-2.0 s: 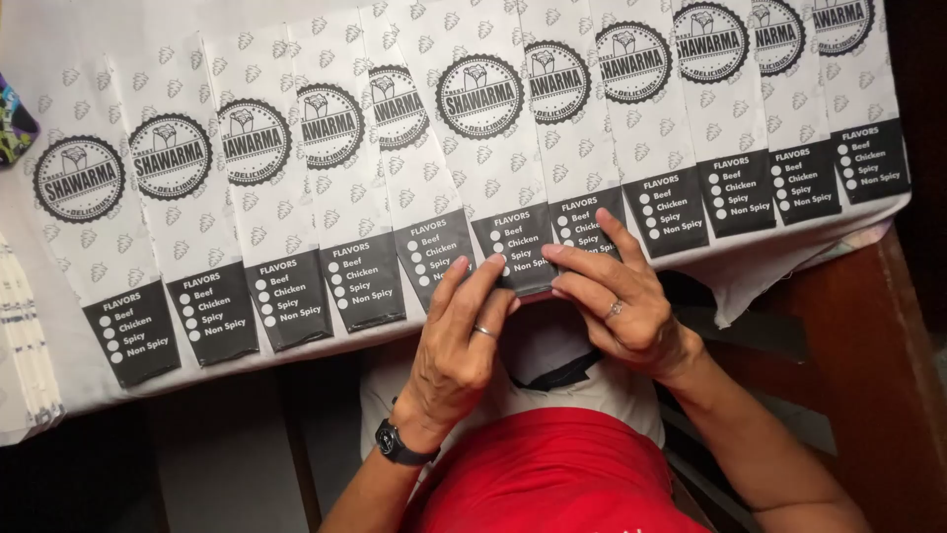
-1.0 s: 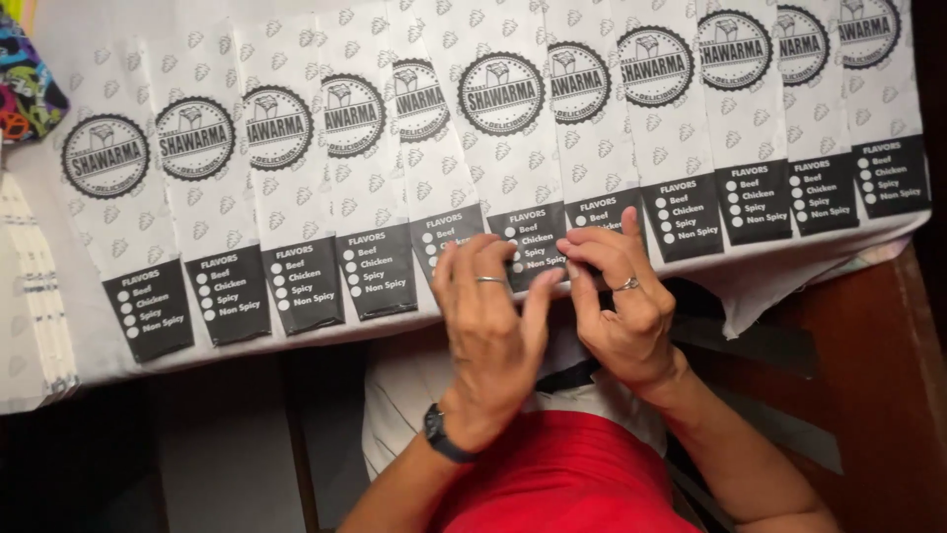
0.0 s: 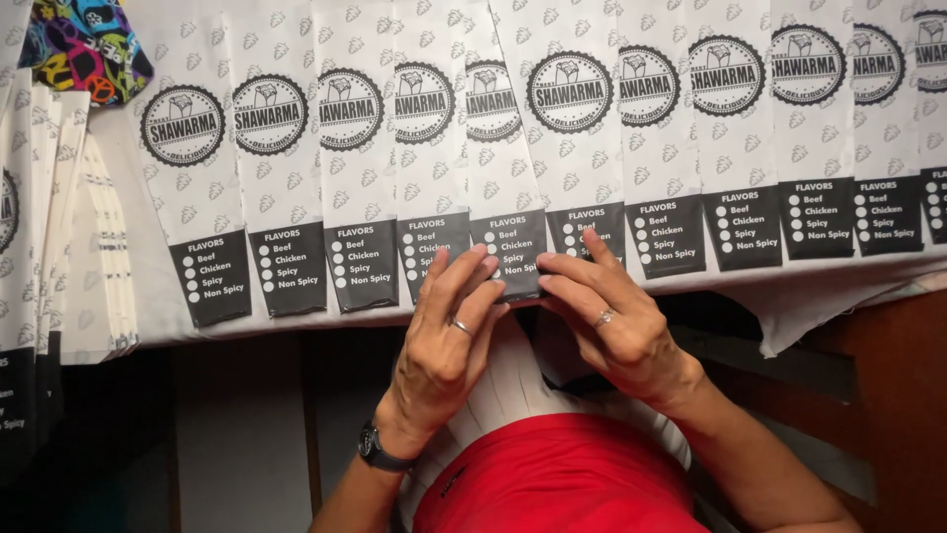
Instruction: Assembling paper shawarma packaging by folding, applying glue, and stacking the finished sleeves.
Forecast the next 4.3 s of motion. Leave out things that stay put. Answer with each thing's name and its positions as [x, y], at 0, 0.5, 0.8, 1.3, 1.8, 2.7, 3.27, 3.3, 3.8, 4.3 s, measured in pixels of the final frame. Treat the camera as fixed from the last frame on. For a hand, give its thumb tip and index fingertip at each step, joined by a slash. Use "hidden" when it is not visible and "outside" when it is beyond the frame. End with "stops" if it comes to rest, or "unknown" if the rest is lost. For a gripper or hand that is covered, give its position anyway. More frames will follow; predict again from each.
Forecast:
left hand: [507, 299]/[502, 282] [503, 285]/[491, 294] [499, 280]/[484, 291] [517, 273]/[490, 261] [428, 311]/[430, 301] [421, 289]/[407, 304] [428, 287]/[396, 275] [444, 287]/[397, 276] [338, 319]/[333, 311] [337, 327]/[334, 319]
right hand: [541, 293]/[536, 279] [542, 277]/[548, 288] [516, 279]/[545, 271] [538, 273]/[542, 272] [502, 289]/[486, 279] [450, 287]/[467, 298] [450, 286]/[449, 280] [449, 286]/[448, 280] [452, 289]/[433, 285] [381, 308]/[373, 315]

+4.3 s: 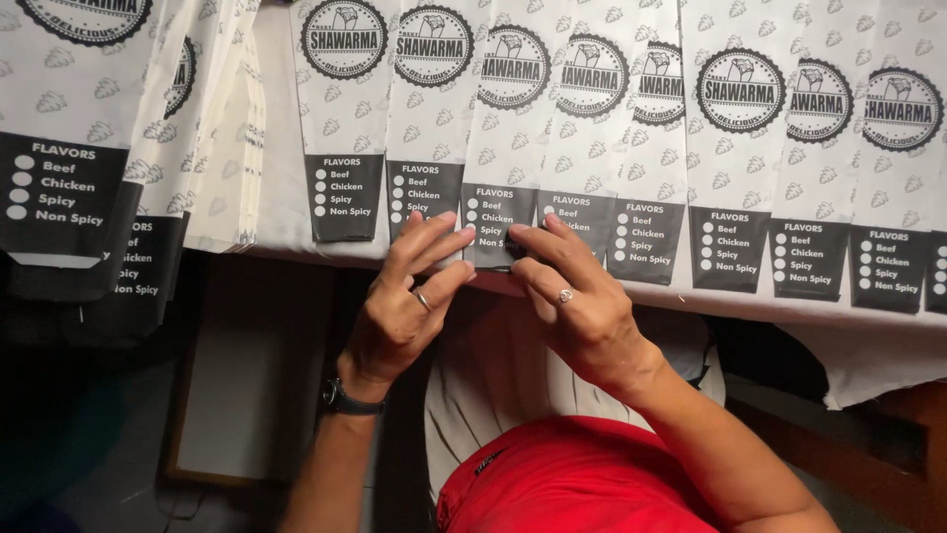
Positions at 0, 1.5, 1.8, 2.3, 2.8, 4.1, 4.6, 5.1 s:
left hand: [471, 273]/[474, 264] [468, 234]/[455, 236] [504, 247]/[454, 227] [415, 264]/[407, 255] [394, 261]/[388, 252] [417, 233]/[371, 226] [361, 227]/[359, 224] [369, 232]/[334, 214]
right hand: [523, 264]/[514, 268] [498, 251]/[510, 241] [515, 253]/[513, 242] [508, 258]/[484, 236] [431, 260]/[432, 257] [432, 240]/[441, 251] [446, 230]/[435, 229] [455, 234]/[432, 232]

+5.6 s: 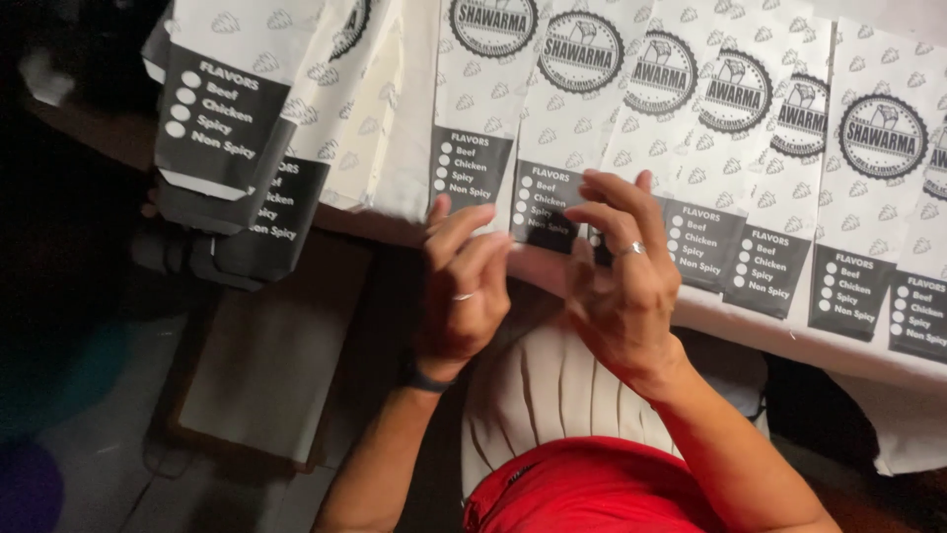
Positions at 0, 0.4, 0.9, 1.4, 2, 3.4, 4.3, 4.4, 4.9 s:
left hand: [500, 244]/[502, 238] [435, 224]/[436, 198] [434, 232]/[440, 222] [419, 216]/[414, 178] [423, 203]/[413, 204] [428, 193]/[417, 174] [696, 351]/[686, 332] [712, 369]/[709, 355] [730, 406]/[720, 380]
right hand: [594, 235]/[574, 219] [486, 227]/[478, 214] [482, 235]/[476, 229] [488, 219]/[483, 225] [481, 212]/[495, 222] [461, 224]/[491, 183] [897, 405]/[932, 372] [874, 433]/[871, 411] [746, 385]/[765, 379]

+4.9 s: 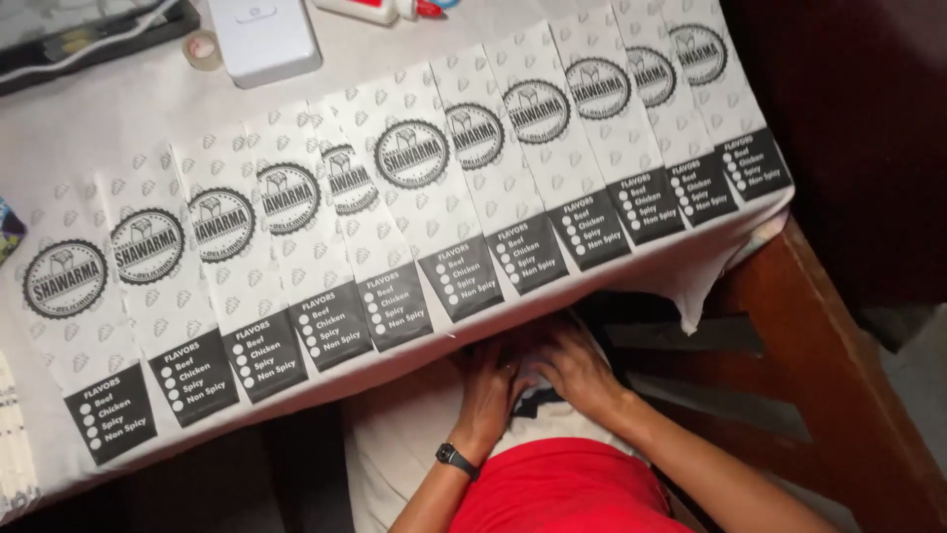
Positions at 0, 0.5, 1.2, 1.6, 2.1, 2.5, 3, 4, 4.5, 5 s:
bunch of black-and-white shawarma sleeves: [428, 190] [428, 190] [428, 190] [393, 201] [373, 215] [376, 211] [306, 185] [343, 183] [398, 241] [394, 224]
left hand: [535, 377]/[521, 359] [524, 357]/[510, 355] [249, 342]/[204, 340] [214, 288]/[122, 269] [290, 242]/[187, 229] [378, 231]/[276, 203] [254, 184]/[321, 121] [333, 227]/[330, 213] [320, 305]/[232, 249] [321, 284]/[264, 255]
right hand: [523, 359]/[533, 344] [535, 351]/[543, 349] [683, 144]/[731, 73] [570, 186]/[607, 126] [469, 227]/[526, 157] [409, 243]/[458, 131] [362, 208]/[214, 52] [438, 229]/[459, 190] [533, 179]/[555, 165] [554, 168]/[573, 114]

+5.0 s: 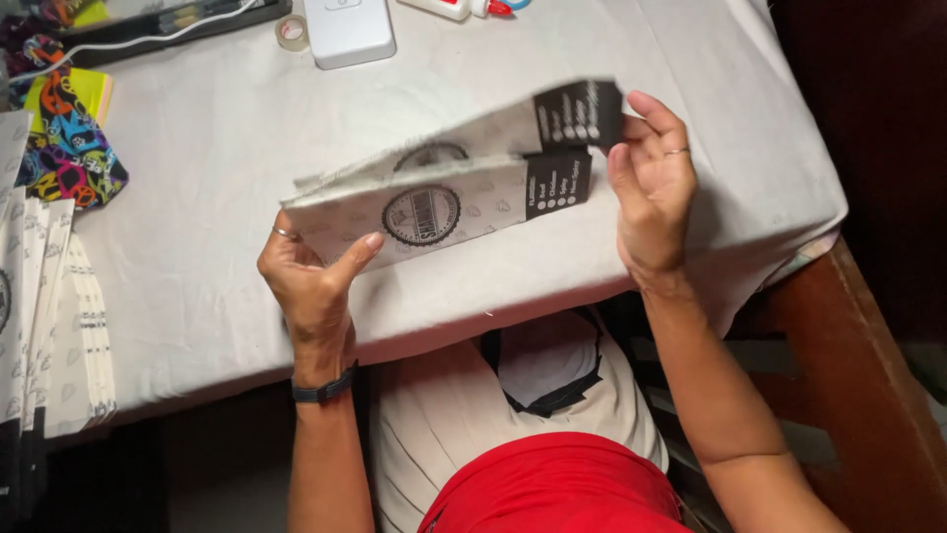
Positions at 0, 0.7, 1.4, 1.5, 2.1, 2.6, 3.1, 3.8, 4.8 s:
bunch of black-and-white shawarma sleeves: [450, 192] [469, 240] [462, 217] [458, 215] [462, 215] [465, 227] [461, 222] stops
left hand: [383, 234]/[337, 201] [386, 260]/[323, 194] [404, 257]/[326, 193] [402, 253]/[327, 193] [393, 270]/[338, 202] [395, 263]/[341, 217] [397, 252]/[347, 227] [401, 253]/[353, 230] [398, 262]/[350, 223]
right hand: [611, 148]/[634, 99] [658, 188]/[671, 170] [632, 162]/[643, 151] [634, 189]/[649, 169] [635, 160]/[634, 142] [638, 168]/[647, 140] [607, 189]/[607, 179] [615, 161]/[609, 152] [592, 156]/[596, 145]

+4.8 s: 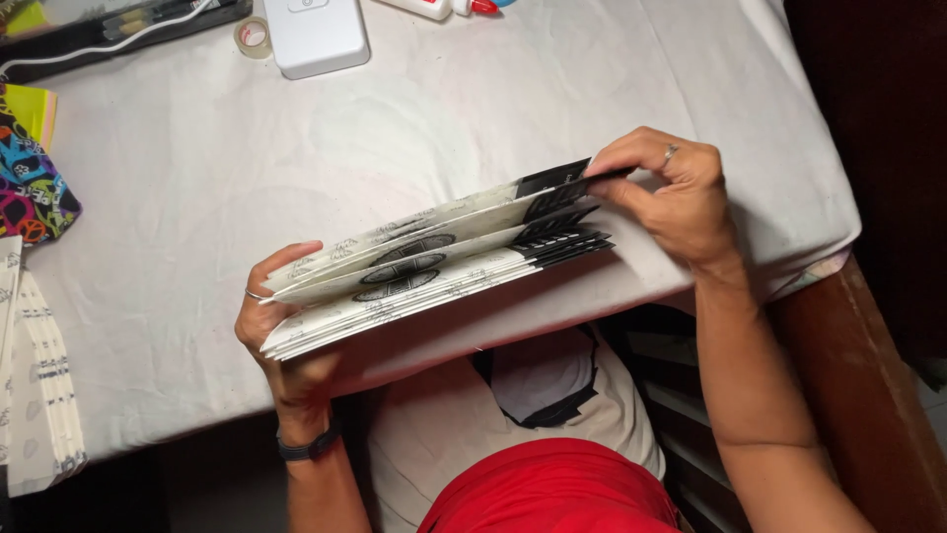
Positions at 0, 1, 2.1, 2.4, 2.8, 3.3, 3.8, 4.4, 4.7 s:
bunch of black-and-white shawarma sleeves: [435, 264] [433, 266] [431, 274] [429, 282] [426, 269] stops
left hand: [369, 302]/[315, 260] [369, 302]/[312, 251] [375, 294]/[326, 256] [361, 291]/[295, 247] [361, 287]/[300, 243] [354, 292]/[299, 249] [359, 295]/[304, 252] stops
right hand: [577, 182]/[581, 171] [596, 181]/[600, 169] [596, 275]/[570, 168] [577, 261]/[590, 162] [599, 244]/[607, 233] [603, 231]/[606, 230] [617, 213]/[613, 212] [600, 223]/[603, 215] [604, 215]/[605, 210]

